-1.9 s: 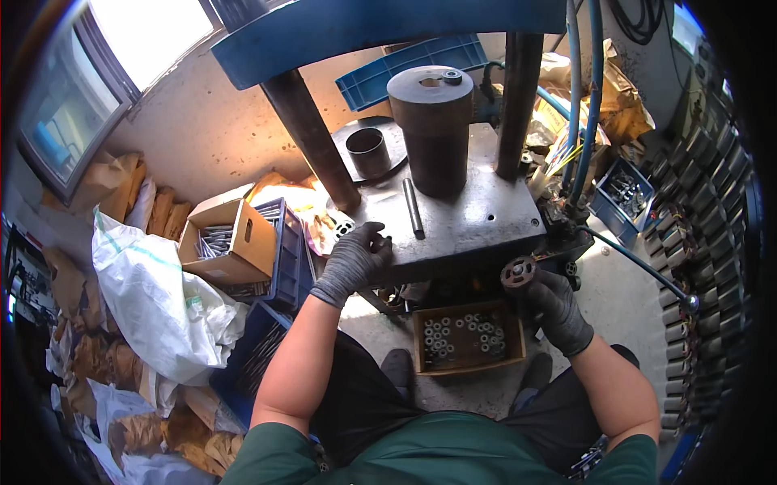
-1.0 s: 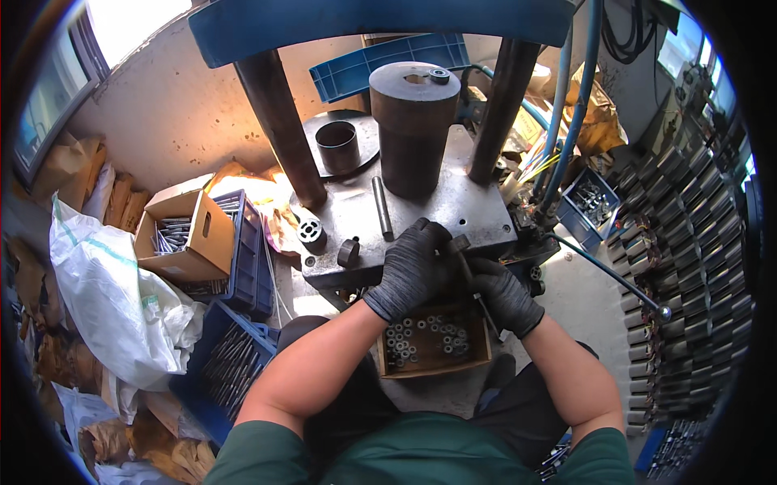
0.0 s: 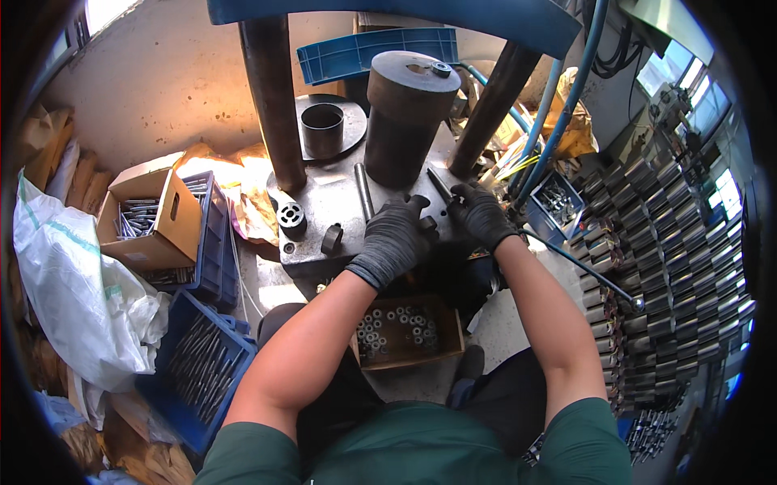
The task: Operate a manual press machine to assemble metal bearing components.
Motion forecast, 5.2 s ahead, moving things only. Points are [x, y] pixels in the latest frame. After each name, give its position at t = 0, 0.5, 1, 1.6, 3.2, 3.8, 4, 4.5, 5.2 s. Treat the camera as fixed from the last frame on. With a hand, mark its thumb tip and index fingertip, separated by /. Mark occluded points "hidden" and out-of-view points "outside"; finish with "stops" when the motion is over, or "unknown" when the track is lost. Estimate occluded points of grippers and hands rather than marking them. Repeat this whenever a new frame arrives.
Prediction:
round perforated metal rotor: [426, 226] [421, 228] [421, 228] [421, 228] hidden hidden [483, 310] [479, 295] [481, 308]
dark blue cloth: [471, 279] [476, 291] [490, 294] [485, 296] [472, 293] [479, 302] [501, 306] [519, 289] [495, 300]
left hand: [432, 224]/[419, 203] [464, 279]/[472, 251] [447, 275]/[453, 265] [452, 281]/[449, 279] [483, 311]/[485, 298] [490, 321]/[493, 302] [488, 325]/[486, 306] [482, 294]/[489, 290] [500, 341]/[493, 325]
right hand: [455, 205]/[456, 190] [488, 286]/[492, 276] [503, 277]/[498, 261] [497, 313]/[488, 269] [468, 303]/[475, 283] [489, 310]/[477, 302] [510, 303]/[488, 287] [516, 311]/[507, 274] [500, 294]/[486, 286]

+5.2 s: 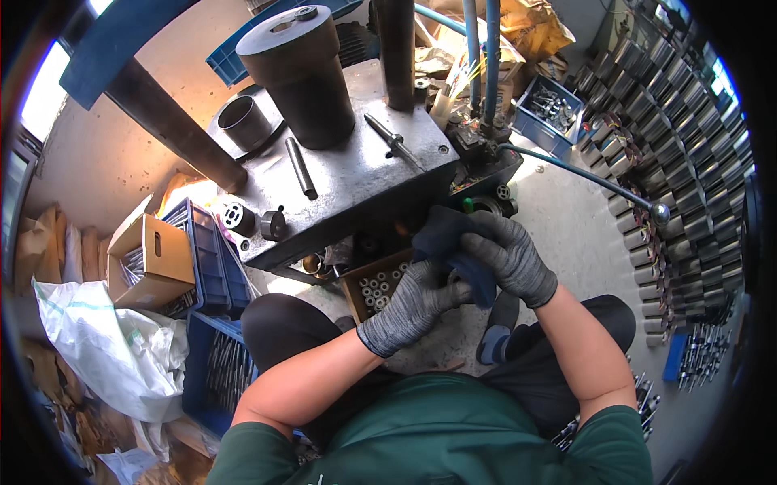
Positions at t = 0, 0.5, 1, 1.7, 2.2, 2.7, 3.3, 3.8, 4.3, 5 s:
round perforated metal rotor: [449, 256] [456, 266] [451, 254] [438, 241] [428, 231] [444, 250] [464, 274] [458, 258] [447, 249] [448, 255]
dark blue cloth: [454, 245] [437, 247] [479, 225] [452, 251] [467, 253] [440, 256] [441, 247] [477, 291] [469, 234] [458, 236]
left hand: [480, 292]/[476, 271] [467, 279]/[465, 248] [453, 266]/[445, 239] [454, 261]/[444, 239] [425, 239]/[432, 233] [453, 256]/[450, 254] [464, 279]/[459, 252] [452, 266]/[446, 228] [454, 262]/[445, 242] [449, 266]/[448, 238]
right hand: [469, 234]/[455, 227] [468, 245]/[463, 226] [514, 210]/[476, 207] [461, 255]/[453, 229] [475, 243]/[462, 220] [452, 264]/[451, 223] [461, 233]/[451, 228] [473, 234]/[445, 229] [490, 219]/[480, 194] [468, 240]/[445, 227]

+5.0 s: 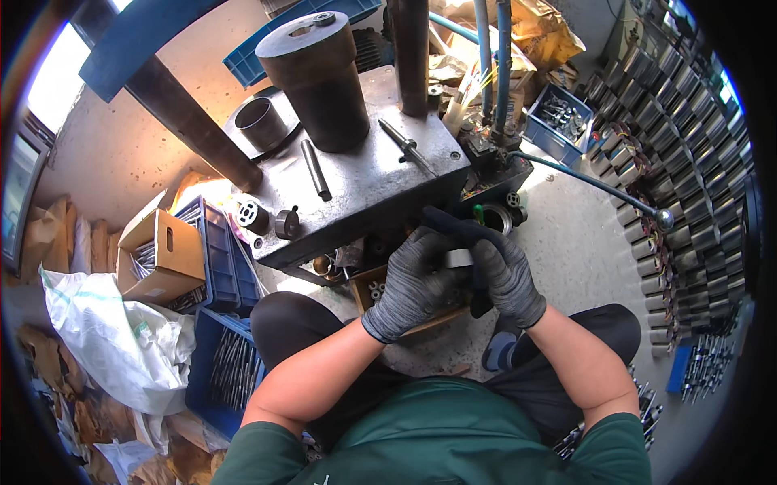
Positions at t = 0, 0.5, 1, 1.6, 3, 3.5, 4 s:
round perforated metal rotor: [458, 258] hidden hidden [419, 214] [346, 135] [300, 53] [277, 45]
dark blue cloth: [467, 240] [466, 240] [462, 243] [498, 184] [496, 230] [488, 243] [488, 243]
left hand: [459, 270]/[458, 242] [461, 273]/[467, 257] [482, 285]/[483, 269] [423, 226]/[416, 206] [357, 149]/[328, 122] [306, 72]/[292, 66] [275, 44]/[253, 41]
right hand: [478, 243]/[456, 231] [479, 252]/[461, 222] [468, 244]/[457, 227] [519, 180]/[532, 161] [502, 212]/[495, 207] [480, 222]/[472, 213] [467, 223]/[465, 208]

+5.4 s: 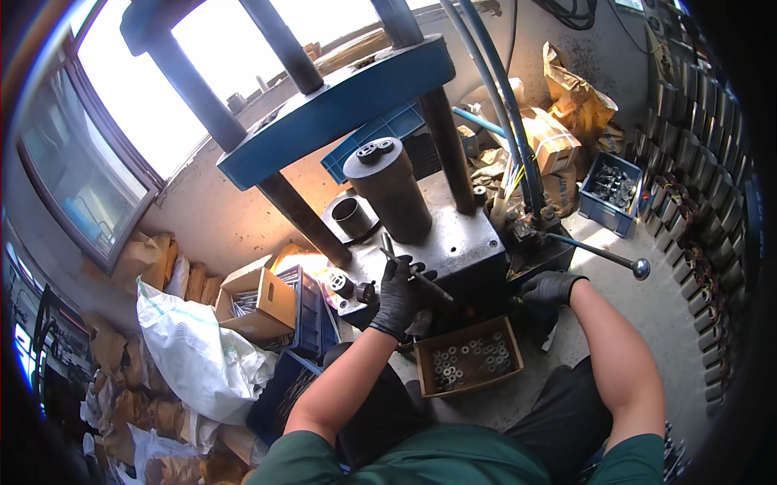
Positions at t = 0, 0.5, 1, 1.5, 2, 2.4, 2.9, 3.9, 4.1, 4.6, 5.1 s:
steel shaft with bearing: [419, 276] [422, 306] [419, 301] [419, 296] [417, 290] [423, 287] [416, 273] [400, 253] [395, 253] [395, 256] [357, 223]
slim metal tube: [388, 246] [388, 246] [388, 246] [388, 246] [391, 255] [393, 249] [417, 239] [381, 235] [372, 236] [377, 239] [298, 249]
blue lever with ball knob: [592, 250] [592, 250] [592, 250] [592, 250] [592, 250] [592, 250] [592, 250] [575, 204] [572, 198] stops
left hand: [419, 267]/[414, 259] [425, 307]/[429, 295] [418, 296]/[421, 293] [425, 293]/[432, 296] [424, 284]/[431, 286] [434, 286]/[437, 285] [428, 275]/[414, 253] [408, 260]/[407, 249] [405, 260]/[402, 249] [406, 263]/[408, 252] [340, 228]/[349, 212]
right hand: [524, 300]/[523, 297] [541, 305]/[540, 300] [549, 309]/[549, 308] [548, 310]/[549, 308] [558, 309]/[559, 304] [565, 314]/[567, 308] [635, 253]/[632, 250] [609, 110]/[604, 122] [602, 98]/[592, 111] [602, 105]/[598, 106] [608, 104]/[599, 112]

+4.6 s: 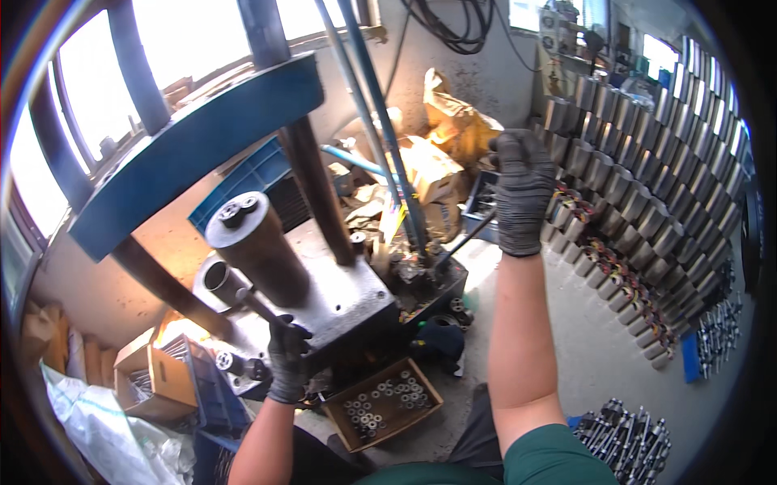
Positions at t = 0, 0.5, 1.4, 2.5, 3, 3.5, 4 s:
steel shaft with bearing: [279, 324] [232, 302] [207, 208] [211, 198] [221, 195] [230, 195] [232, 183]
slim metal tube: [256, 306] [177, 334] [153, 209] [167, 175] [189, 149] [207, 142] [216, 138]
blue lever with ball knob: [467, 236] [468, 238] [464, 241] [466, 243] [467, 242] [472, 249] [486, 260]
left hand: [292, 328]/[291, 315] [213, 309]/[220, 285] [186, 195]/[191, 200] [196, 173]/[199, 181] [214, 163]/[213, 167] [227, 167]/[226, 172] [235, 163]/[231, 173]
right hand: [504, 139]/[498, 140] [512, 138]/[498, 145] [494, 146]/[488, 151] [497, 147]/[491, 154] [493, 157]/[489, 154] [492, 169]/[490, 158] [514, 207]/[508, 196]

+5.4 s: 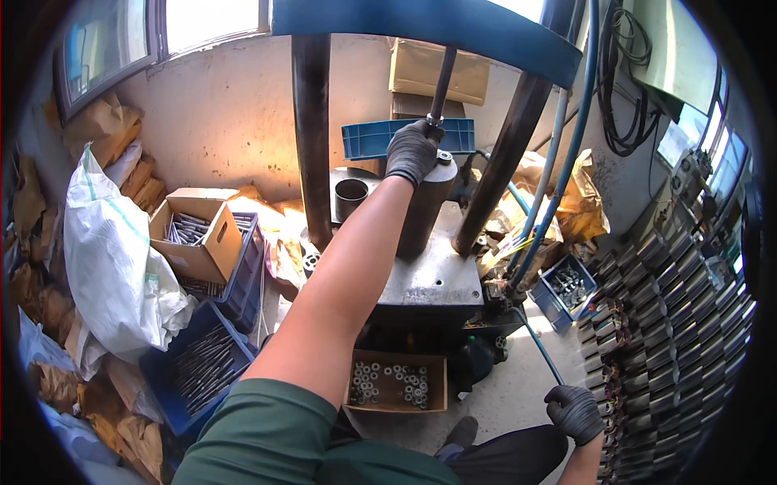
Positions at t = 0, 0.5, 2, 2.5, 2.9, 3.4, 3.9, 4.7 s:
steel shaft with bearing: [433, 122] [432, 129] [428, 138] stops
slim metal tube: [443, 80] [442, 88] [440, 87] [434, 91] stops
blue lever with ball knob: [539, 347] [541, 342] [541, 351] [543, 347] [544, 342] [545, 342] [545, 341] [569, 288]
left hand: [441, 129]/[433, 129] [441, 133]/[435, 134] [428, 122]/[434, 121] stops
right hand: [551, 403]/[550, 401] [561, 393]/[557, 386] [547, 408]/[551, 410] [555, 401]/[554, 398] [560, 394]/[558, 388] [558, 396]/[556, 391] [561, 390]/[559, 382] [612, 222]/[610, 227]

